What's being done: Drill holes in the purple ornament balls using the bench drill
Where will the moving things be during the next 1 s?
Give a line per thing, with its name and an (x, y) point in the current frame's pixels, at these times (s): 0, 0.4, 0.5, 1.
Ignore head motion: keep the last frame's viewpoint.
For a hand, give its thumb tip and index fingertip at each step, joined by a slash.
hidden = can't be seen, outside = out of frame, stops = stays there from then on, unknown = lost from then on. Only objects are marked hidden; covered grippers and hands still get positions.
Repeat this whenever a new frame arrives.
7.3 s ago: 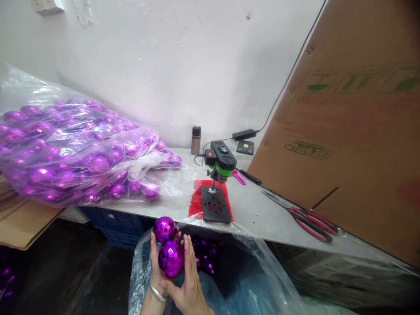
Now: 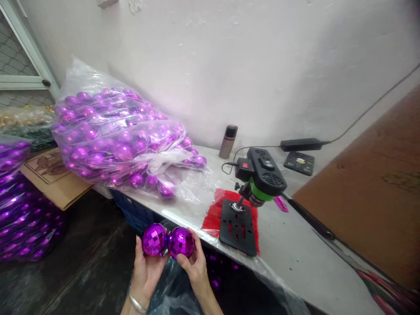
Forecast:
left hand: (145, 234)/(154, 226) (158, 244)/(155, 232) (162, 247)/(152, 230) (163, 247)/(149, 228)

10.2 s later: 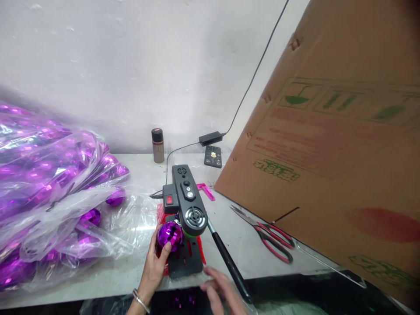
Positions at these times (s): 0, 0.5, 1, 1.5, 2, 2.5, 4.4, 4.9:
purple faceted ornament ball: (170, 236) (172, 237) (185, 243) (185, 245) (186, 245) (187, 245) hidden hidden
left hand: (167, 238)/(162, 225) (175, 243)/(164, 225) (190, 253)/(177, 228) (190, 254)/(180, 229) stops

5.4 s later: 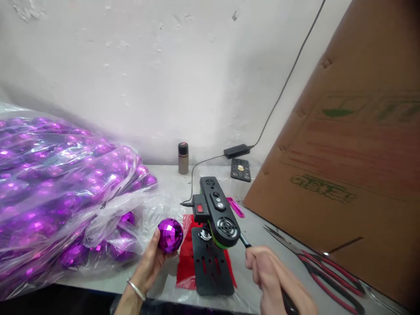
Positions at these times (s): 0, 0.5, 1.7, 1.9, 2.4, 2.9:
purple faceted ornament ball: (169, 235) (205, 259) (197, 250) (201, 252) (212, 262) (213, 263)
black-handled drill lever: (269, 276) (272, 282) (273, 280) (273, 280) (274, 282) (266, 292)
left hand: (159, 226)/(171, 228) (210, 274)/(196, 240) (202, 258)/(190, 236) (206, 265)/(194, 237) (219, 274)/(204, 242) (219, 275)/(206, 244)
right hand: (256, 255)/(251, 280) (259, 258)/(255, 288) (259, 255)/(258, 286) (259, 254)/(255, 284) (259, 256)/(252, 283) (260, 280)/(248, 300)

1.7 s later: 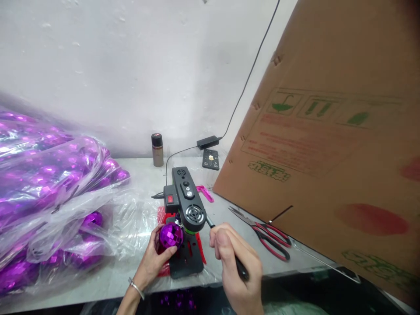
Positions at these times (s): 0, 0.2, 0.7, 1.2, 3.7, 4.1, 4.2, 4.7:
purple faceted ornament ball: (171, 238) (174, 239) (185, 246) (186, 247) hidden hidden hidden hidden
purple faceted ornament ball: (93, 222) (93, 222) (93, 222) (93, 222) (110, 215) (140, 240) (147, 242) (177, 241)
black-handled drill lever: (230, 252) (230, 252) (231, 254) (226, 263) hidden (229, 250) stops
left hand: (175, 244)/(165, 226) (179, 250)/(168, 226) (191, 255)/(179, 229) (192, 256)/(180, 231) (114, 224)/(111, 207) (130, 234)/(143, 231) (143, 238)/(152, 233) (184, 250)/(168, 226)
right hand: (220, 233)/(218, 260) (220, 232)/(216, 259) (220, 234)/(214, 259) (221, 253)/(212, 273) unknown

